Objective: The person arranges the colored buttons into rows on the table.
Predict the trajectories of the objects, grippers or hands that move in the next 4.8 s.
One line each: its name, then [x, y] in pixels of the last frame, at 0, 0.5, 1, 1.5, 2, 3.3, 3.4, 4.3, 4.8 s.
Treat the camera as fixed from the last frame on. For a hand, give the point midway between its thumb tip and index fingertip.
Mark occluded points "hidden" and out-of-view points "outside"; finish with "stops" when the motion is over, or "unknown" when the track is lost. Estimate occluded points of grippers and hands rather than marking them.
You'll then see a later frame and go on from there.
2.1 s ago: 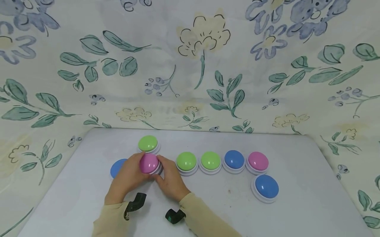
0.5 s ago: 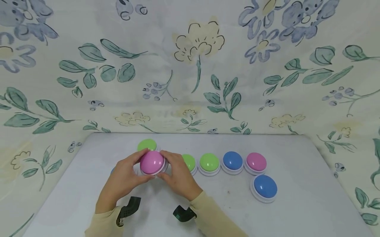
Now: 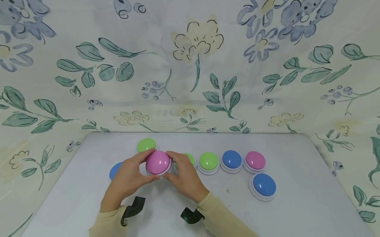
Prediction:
pink dome button with white base: [159, 163] [168, 165] [178, 168] [190, 171] [202, 176] [223, 184] [225, 184] [232, 185] [234, 185]
left hand: [149, 162] [158, 164] [168, 167] [180, 170] [189, 174] [210, 182] [212, 181] [219, 181] [221, 181]
right hand: [155, 162] [164, 165] [175, 167] [187, 171] [197, 176] [218, 184] [220, 184] [226, 184] [228, 184]

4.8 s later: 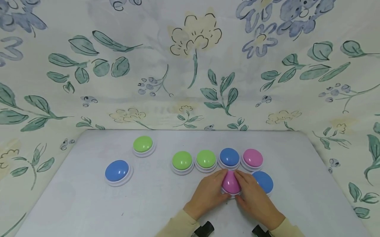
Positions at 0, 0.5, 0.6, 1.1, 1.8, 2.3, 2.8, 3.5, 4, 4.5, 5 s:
left hand: [218, 179] [220, 179] [220, 179] [222, 179] [212, 174] [188, 169] [168, 166] [143, 158] [130, 157] [116, 158] [114, 160]
right hand: [225, 182] [226, 182] [226, 182] [228, 181] [225, 178] [213, 173] [196, 169] [170, 164] [156, 162] [145, 162] [136, 163]

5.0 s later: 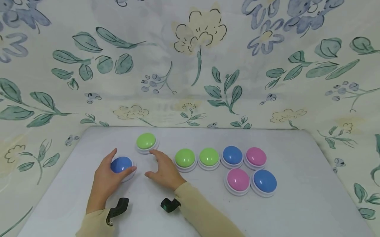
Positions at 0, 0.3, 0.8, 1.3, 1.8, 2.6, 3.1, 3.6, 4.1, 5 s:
blue dome button with white base: [122, 167] [122, 167] [122, 167] [121, 168] [121, 168] [122, 166] [126, 165] [131, 164] [137, 164] [152, 164]
left hand: [117, 157] [116, 159] [111, 165] [110, 168] [110, 169] [112, 168] [116, 165] [120, 164] [127, 163] [141, 163]
right hand: [140, 160] [135, 161] [127, 162] [121, 164] [119, 165] [120, 164] [125, 163] [129, 162] [135, 162] [149, 163]

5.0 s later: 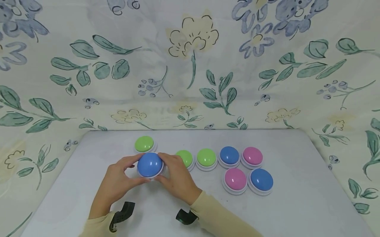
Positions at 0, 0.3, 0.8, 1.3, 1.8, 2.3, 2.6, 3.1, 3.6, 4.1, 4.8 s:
blue dome button with white base: [150, 165] [155, 166] [164, 167] [173, 169] [180, 170] [188, 173] [191, 175] [195, 179] [198, 182] [202, 183] [207, 183]
left hand: [139, 165] [143, 165] [152, 167] [161, 169] [168, 170] [175, 173] [179, 175] [182, 178] [186, 181] [189, 183] [195, 182]
right hand: [147, 165] [152, 165] [161, 167] [170, 169] [177, 171] [185, 173] [187, 174] [191, 177] [194, 180] [197, 180] [201, 180]

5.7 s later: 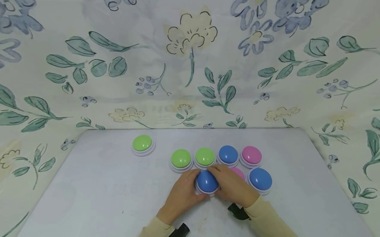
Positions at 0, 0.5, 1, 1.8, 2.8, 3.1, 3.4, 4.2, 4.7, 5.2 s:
left hand: [195, 181] [181, 174] [164, 168] [145, 156] [132, 143] [130, 142] stops
right hand: [200, 179] [195, 176] [181, 169] [160, 154] [148, 139] [143, 139] [141, 139] [138, 142] stops

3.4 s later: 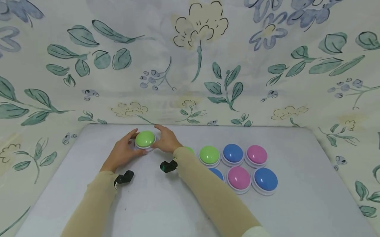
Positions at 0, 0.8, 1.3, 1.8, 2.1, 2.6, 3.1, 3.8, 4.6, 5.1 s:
green dome button with white base: [145, 140] [145, 140] [143, 139] [143, 139] [143, 141] [143, 146] [146, 151] [151, 160] [158, 172] [164, 176]
left hand: [134, 140] [133, 142] [132, 140] [132, 141] [132, 143] [132, 147] [133, 153] [138, 162] [145, 173] [150, 176]
right hand: [144, 135] [141, 138] [140, 137] [140, 138] [141, 140] [141, 145] [144, 150] [148, 159] [155, 169] [161, 173]

